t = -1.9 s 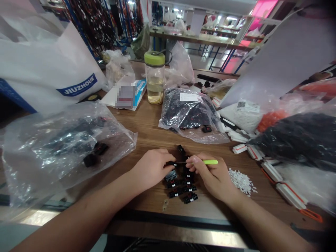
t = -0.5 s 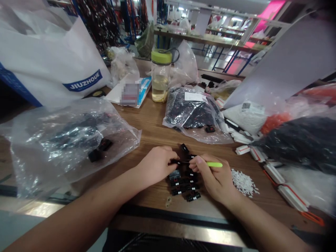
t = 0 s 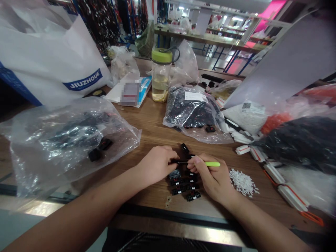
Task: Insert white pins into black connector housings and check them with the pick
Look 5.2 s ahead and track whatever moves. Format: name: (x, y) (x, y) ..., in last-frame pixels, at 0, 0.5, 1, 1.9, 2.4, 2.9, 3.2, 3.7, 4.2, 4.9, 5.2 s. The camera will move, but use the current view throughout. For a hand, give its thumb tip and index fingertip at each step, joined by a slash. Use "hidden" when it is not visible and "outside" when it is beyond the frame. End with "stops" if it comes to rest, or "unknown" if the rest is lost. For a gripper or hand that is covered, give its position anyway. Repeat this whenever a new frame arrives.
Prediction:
green-handled pick: (206, 164) (201, 166) (225, 158) (223, 160) (224, 160) (211, 161) (213, 163) (207, 164) (206, 165) (204, 164) (217, 159)
black connector housing: (175, 161) (175, 162) (170, 141) (168, 140) (167, 143) (175, 152) (176, 154) (175, 157) (174, 157) (175, 157) (169, 152)
left hand: (175, 164)/(180, 165) (176, 164)/(180, 163) (173, 157)/(167, 158) (170, 141)/(167, 139) (167, 147)/(167, 141) (173, 156)/(181, 150) (173, 158)/(182, 150) (176, 159)/(182, 157) (175, 160)/(181, 157) (176, 159)/(182, 158) (172, 154)/(172, 150)
right hand: (196, 160)/(189, 166) (190, 162)/(187, 171) (211, 152)/(203, 157) (210, 155)/(202, 159) (210, 153)/(203, 158) (198, 159)/(195, 159) (204, 156)/(195, 159) (199, 157)/(191, 163) (197, 158)/(190, 164) (196, 156)/(189, 164) (210, 149)/(199, 156)

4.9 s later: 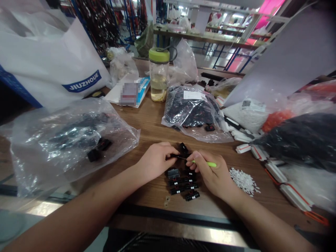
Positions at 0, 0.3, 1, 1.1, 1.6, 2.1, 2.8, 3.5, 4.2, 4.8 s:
green-handled pick: (203, 163) (216, 158) (215, 161) (214, 162) (207, 165) (205, 167) (205, 167) (206, 169) (203, 166) (223, 153)
black connector housing: (174, 156) (168, 151) (168, 143) (168, 143) (168, 143) (168, 143) (168, 143) (168, 143) (168, 143) hidden
black connector housing: (173, 173) (173, 173) (175, 161) (176, 161) (175, 161) (175, 161) (175, 161) (175, 160) (175, 161) hidden
left hand: (175, 159)/(181, 157) (170, 153)/(171, 150) (172, 164)/(178, 162) (172, 163)/(178, 162) (174, 164)/(177, 162) (173, 163)/(178, 163) (173, 163)/(178, 163) (173, 163)/(178, 163) (173, 163)/(178, 164) (182, 152)/(189, 147)
right hand: (194, 155)/(188, 164) (208, 147)/(198, 155) (206, 150)/(197, 159) (204, 151)/(196, 161) (199, 156)/(192, 166) (196, 158)/(190, 168) (196, 159)/(189, 167) (196, 161)/(189, 170) (194, 156)/(189, 168) (216, 141)/(205, 149)

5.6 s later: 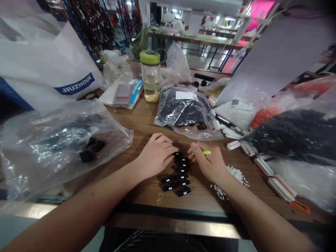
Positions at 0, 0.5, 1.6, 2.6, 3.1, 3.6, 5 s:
green-handled pick: (201, 153) (201, 154) (199, 155) (196, 154) (208, 153) (202, 155) (201, 156)
black connector housing: (178, 155) (174, 155) (173, 155) (173, 155) (165, 150) hidden hidden
black connector housing: (182, 160) (182, 160) (182, 160) (182, 160) (182, 160) (176, 158) (173, 158)
left hand: (173, 156)/(178, 154) (171, 157)/(174, 156) (171, 157)/(174, 155) (170, 157)/(175, 155) (167, 154)/(169, 150) (173, 160)/(176, 157) (172, 160)/(176, 159)
right hand: (193, 144)/(189, 154) (193, 143)/(188, 156) (192, 143)/(186, 156) (188, 144)/(184, 157) (199, 142)/(199, 155) (194, 144)/(191, 157) (192, 144)/(188, 159)

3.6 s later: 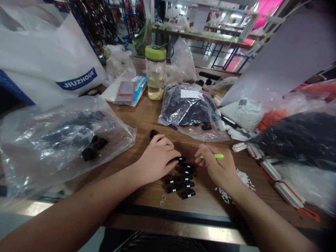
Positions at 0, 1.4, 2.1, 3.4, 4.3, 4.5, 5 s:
green-handled pick: (209, 157) (208, 158) (205, 163) (207, 160) (215, 161) (220, 156) (210, 159)
black connector housing: (180, 159) (176, 159) (176, 159) (176, 159) (177, 159) (171, 154) hidden
left hand: (178, 161)/(180, 158) (177, 160)/(180, 160) (175, 160)/(180, 159) (176, 160)/(180, 159) (174, 160)/(178, 159) (170, 156)/(173, 154) (181, 167)/(184, 163)
right hand: (200, 145)/(196, 158) (198, 145)/(193, 160) (195, 153)/(191, 166) (198, 148)/(192, 162) (204, 149)/(197, 161) (209, 146)/(209, 162) (199, 150)/(198, 165)

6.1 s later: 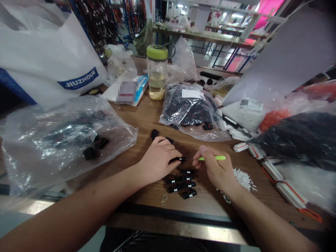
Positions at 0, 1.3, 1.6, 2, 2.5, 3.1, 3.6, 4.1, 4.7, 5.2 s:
green-handled pick: (209, 158) (216, 155) (214, 155) (212, 156) (208, 156) (211, 157) (209, 158) (204, 158) (215, 159) (213, 157)
black connector housing: (187, 172) (187, 172) (187, 172) (187, 172) (187, 172) (187, 172) (187, 172) (187, 172) (187, 171) (181, 163)
left hand: (181, 161)/(182, 159) (184, 159)/(184, 163) (182, 160)/(183, 157) (182, 160)/(183, 157) (182, 160)/(183, 158) (180, 160)/(184, 153) (180, 160)/(184, 152) (180, 161)/(186, 154) (182, 173)/(186, 169) (182, 164)/(183, 163)
right hand: (200, 146)/(195, 161) (205, 141)/(200, 157) (204, 142)/(199, 157) (202, 143)/(197, 159) (199, 143)/(195, 158) (202, 144)/(196, 161) (199, 145)/(195, 161) (195, 148)/(192, 162) (202, 151)/(204, 168) (202, 145)/(198, 161)

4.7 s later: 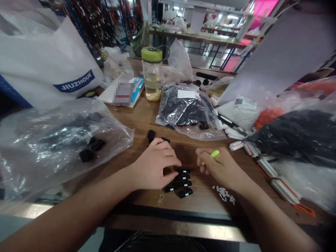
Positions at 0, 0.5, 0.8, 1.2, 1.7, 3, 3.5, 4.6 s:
green-handled pick: (209, 157) (207, 156) (205, 158) (205, 158) (203, 157) (202, 158) (212, 157) (205, 161)
black connector housing: (183, 171) (177, 163) (176, 162) (176, 162) (176, 162) (176, 162) (167, 154) hidden
black connector housing: (168, 180) (168, 180) (168, 180) (168, 180) (168, 180) (168, 180) (168, 180) (173, 161)
left hand: (178, 173)/(182, 168) (178, 164)/(179, 163) (177, 164)/(177, 163) (177, 163)/(177, 162) (177, 164)/(177, 163) (177, 163)/(176, 163) (167, 154)/(168, 155) (170, 163)/(172, 160)
right hand: (197, 150)/(199, 167) (196, 145)/(193, 161) (194, 146)/(191, 162) (194, 146)/(192, 162) (194, 145)/(191, 161) (193, 146)/(189, 162) (200, 144)/(195, 160) (195, 149)/(191, 166)

